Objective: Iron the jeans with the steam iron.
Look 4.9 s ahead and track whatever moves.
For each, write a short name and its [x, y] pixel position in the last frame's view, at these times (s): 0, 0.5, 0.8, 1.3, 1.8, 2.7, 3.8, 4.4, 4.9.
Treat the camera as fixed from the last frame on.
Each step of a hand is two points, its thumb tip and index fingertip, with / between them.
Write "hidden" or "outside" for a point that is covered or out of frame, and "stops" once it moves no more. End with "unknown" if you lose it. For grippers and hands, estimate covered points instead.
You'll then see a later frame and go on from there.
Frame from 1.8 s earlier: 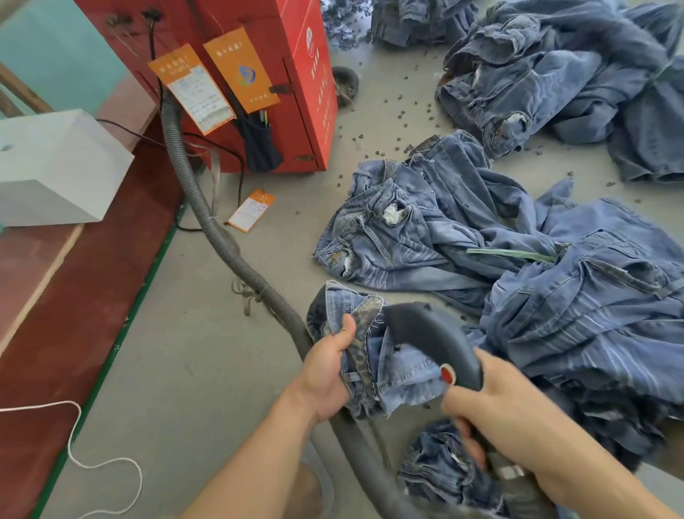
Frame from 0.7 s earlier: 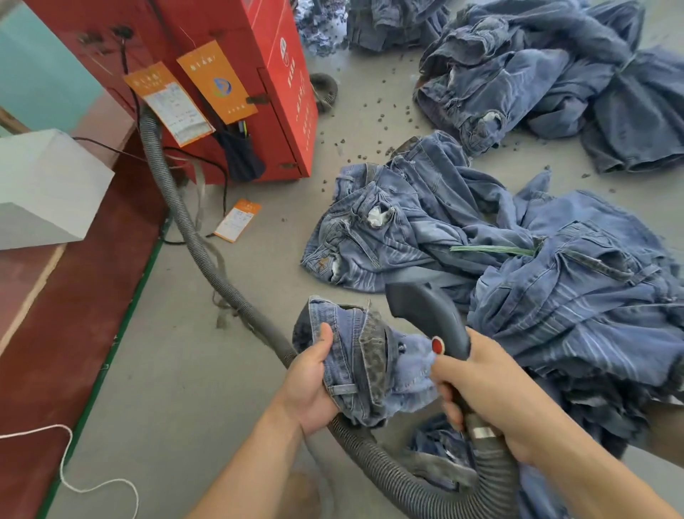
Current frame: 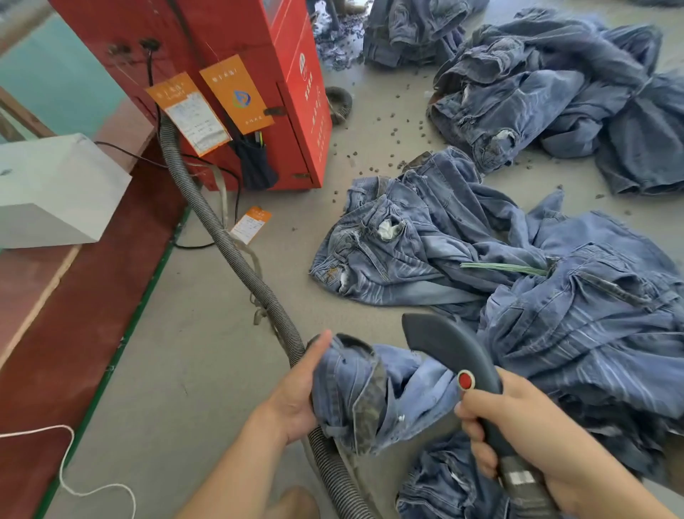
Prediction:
dark gray handheld steam iron with red button and hose: [464, 353] [438, 356] [425, 339] [434, 344] [429, 343] [432, 362] [441, 391] [438, 374] [432, 368]
blue jeans with camouflage-lined waistband: [376, 391] [376, 385] [378, 372] [381, 374] [378, 377] [378, 387] [372, 383] [376, 382] [379, 391]
left hand: [334, 336]/[363, 359] [359, 335]/[374, 349] [361, 338]/[377, 330] [370, 351]/[385, 338] [369, 372]/[381, 350] [362, 352]/[384, 349] [360, 341]/[368, 344] [372, 333]/[379, 341] [370, 370]/[372, 357]
right hand: [452, 413]/[467, 407] [434, 405]/[446, 402] [429, 388]/[434, 378] [433, 390]/[444, 384] [430, 386]/[438, 384] [437, 411]/[440, 404] [452, 450]/[452, 438] [444, 425]/[449, 417] [444, 415]/[447, 406]

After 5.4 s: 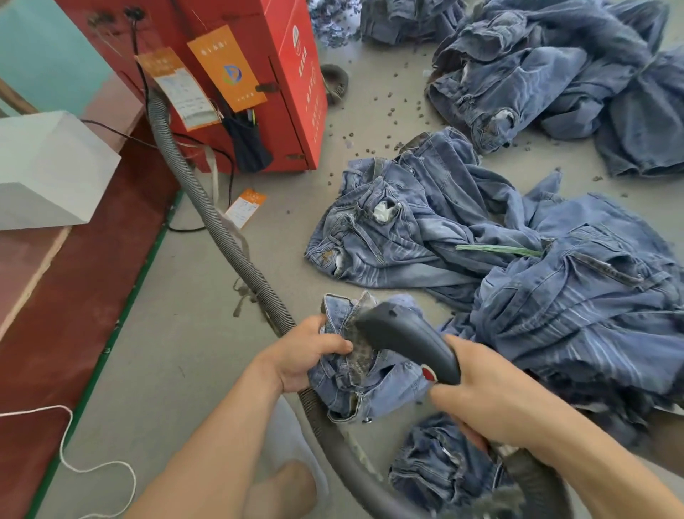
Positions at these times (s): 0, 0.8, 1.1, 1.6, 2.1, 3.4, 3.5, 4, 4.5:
dark gray handheld steam iron with red button and hose: [421, 341] [445, 338] [432, 318] [447, 316] [439, 335] [454, 324] [443, 329] [459, 316] [446, 314]
blue jeans with camouflage-lined waistband: [370, 366] [374, 361] [376, 364] [378, 357] [378, 360] [367, 359] [363, 356] [379, 360] [377, 346]
left hand: [350, 351]/[352, 333] [363, 309]/[366, 320] [356, 318]/[375, 327] [356, 309]/[370, 321] [358, 312]/[380, 322] [345, 331]/[353, 326] [346, 330]/[356, 320] [350, 347]/[372, 327] [375, 366]/[389, 323]
right hand: [434, 387]/[438, 376] [450, 393]/[460, 386] [430, 364]/[440, 361] [436, 359]/[451, 360] [441, 384]/[448, 379] [445, 366]/[460, 371] [435, 374]/[448, 374] [452, 369]/[464, 368] [444, 368]/[451, 360]

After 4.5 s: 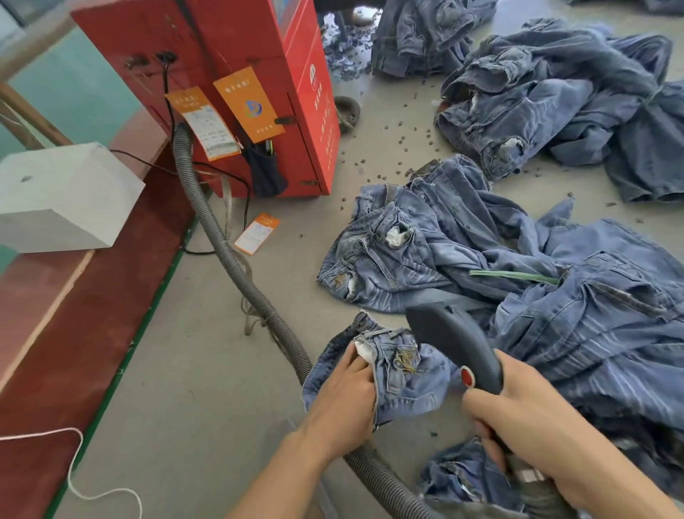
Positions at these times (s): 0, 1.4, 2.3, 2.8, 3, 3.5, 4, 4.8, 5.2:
dark gray handheld steam iron with red button and hose: [465, 345] [481, 347] [485, 332] [474, 345] [452, 344] [477, 350] [446, 373] [502, 338] [487, 362]
blue jeans with camouflage-lined waistband: [393, 375] [401, 391] [403, 384] [400, 378] [390, 382] [400, 384] [394, 393] [405, 394] [407, 396]
left hand: [391, 395]/[404, 351] [360, 348]/[384, 357] [376, 360]/[386, 348] [385, 372]/[392, 347] [392, 386]/[397, 351] [382, 369]/[394, 357] [392, 379]/[396, 334] [390, 340]/[396, 364] [399, 370]/[407, 355]
right hand: [465, 400]/[471, 393] [477, 405]/[491, 400] [473, 381]/[481, 375] [475, 404]/[484, 399] [451, 396]/[458, 387] [472, 394]/[486, 399] [451, 427]/[456, 416] [491, 396]/[503, 391] [487, 413]/[501, 416]

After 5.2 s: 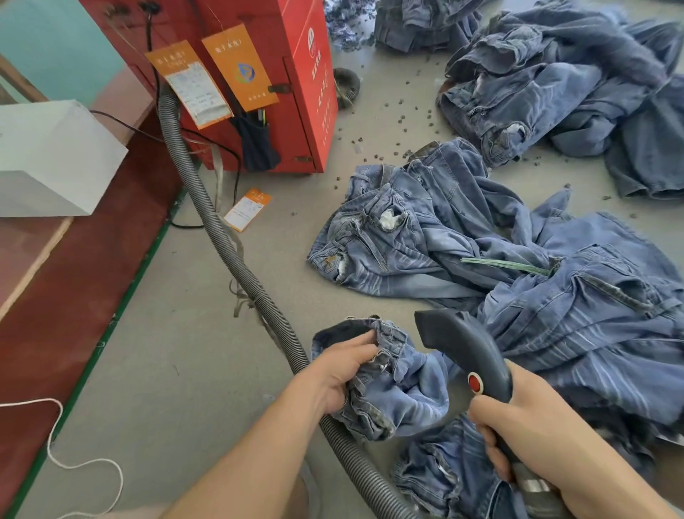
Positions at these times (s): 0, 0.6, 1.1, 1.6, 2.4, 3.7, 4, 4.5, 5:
dark gray handheld steam iron with red button and hose: [473, 350] [440, 363] [439, 344] [437, 340] [504, 306] [434, 354] [448, 329] [431, 359] [422, 359]
left hand: [385, 353]/[394, 339] [396, 363]/[404, 330] [388, 379]/[389, 328] [381, 372]/[387, 325] [414, 354]/[383, 342] [378, 348]/[387, 333] [375, 354]/[392, 339] [371, 352]/[385, 337] [365, 357]/[379, 344]
right hand: [470, 400]/[484, 403] [445, 413]/[449, 402] [442, 387]/[454, 382] [437, 385]/[446, 384] [485, 368]/[503, 365] [434, 406]/[442, 400] [440, 371]/[449, 368] [431, 413]/[436, 403] [425, 409]/[431, 402]

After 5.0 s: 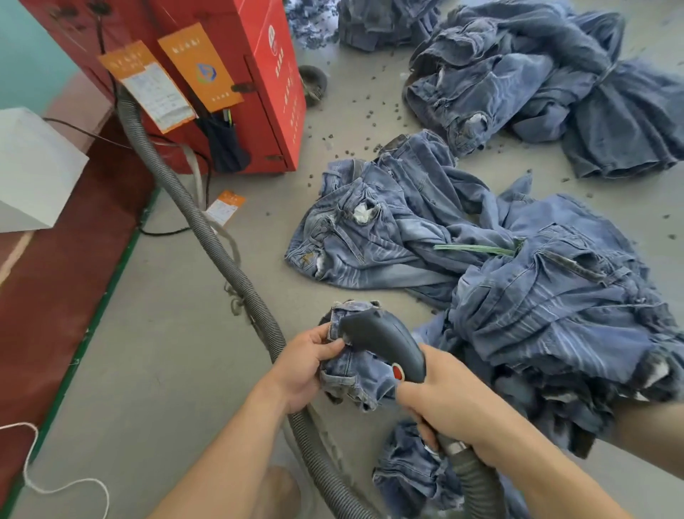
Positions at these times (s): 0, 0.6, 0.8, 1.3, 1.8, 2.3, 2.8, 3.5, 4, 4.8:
dark gray handheld steam iron with red button and hose: [395, 342] [453, 326] [436, 340] [424, 338] [471, 302] [444, 327] [444, 316] [380, 359] [432, 306] [404, 319]
blue jeans with camouflage-lined waistband: [361, 366] [362, 363] [348, 355] [354, 345] [370, 350] [358, 356] [360, 360] [351, 374] [363, 356] [369, 363]
left hand: [344, 348]/[357, 333] [326, 328]/[340, 337] [300, 321]/[319, 325] [310, 323]/[337, 335] [328, 305]/[357, 320] [323, 341]/[340, 325] [310, 313]/[346, 329] [283, 298]/[370, 317] [338, 322]/[347, 321] [364, 345]/[370, 318]
right hand: [401, 390]/[406, 383] [441, 374]/[450, 365] [428, 389]/[433, 378] [405, 375]/[413, 375] [455, 359]/[469, 348] [430, 381]/[440, 372] [427, 356]/[438, 359] [382, 408]/[389, 399] [427, 363]/[438, 358] [407, 371]/[415, 365]

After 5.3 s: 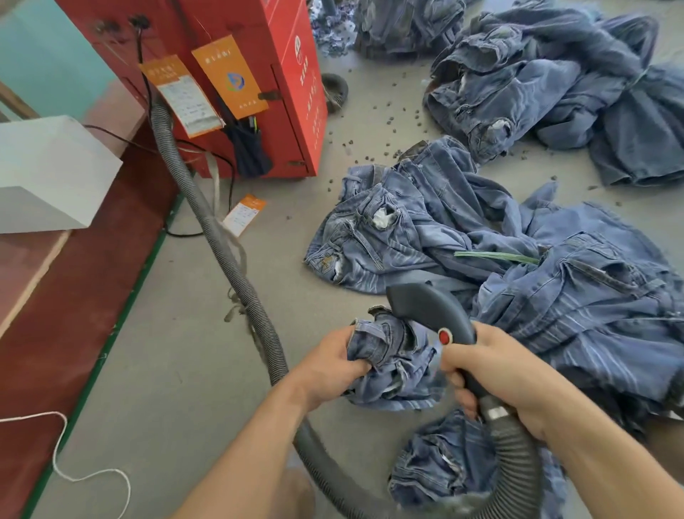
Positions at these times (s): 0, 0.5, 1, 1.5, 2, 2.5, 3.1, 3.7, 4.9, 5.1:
dark gray handheld steam iron with red button and hose: [441, 312] [461, 308] [465, 315] [441, 309] [482, 300] [470, 318] [444, 313] [463, 323] [466, 312] [436, 336]
blue jeans with camouflage-lined waistband: [393, 364] [389, 352] [386, 348] [387, 351] [391, 363] [387, 363] [387, 356] [390, 356] [386, 365] [384, 372]
left hand: [367, 365]/[386, 346] [367, 355]/[368, 320] [359, 347]/[365, 314] [371, 350]/[380, 307] [365, 325]/[390, 341] [380, 354]/[391, 341] [392, 342]/[391, 320] [386, 347]/[397, 326] [367, 353]/[384, 335] [368, 359]/[383, 341]
right hand: [441, 368]/[451, 358] [449, 364]/[465, 355] [455, 371]/[466, 366] [435, 367]/[441, 360] [466, 355]/[480, 354] [462, 374]/[476, 366] [441, 365]/[449, 359] [455, 377]/[468, 373] [457, 368]/[468, 362] [436, 390]/[445, 383]

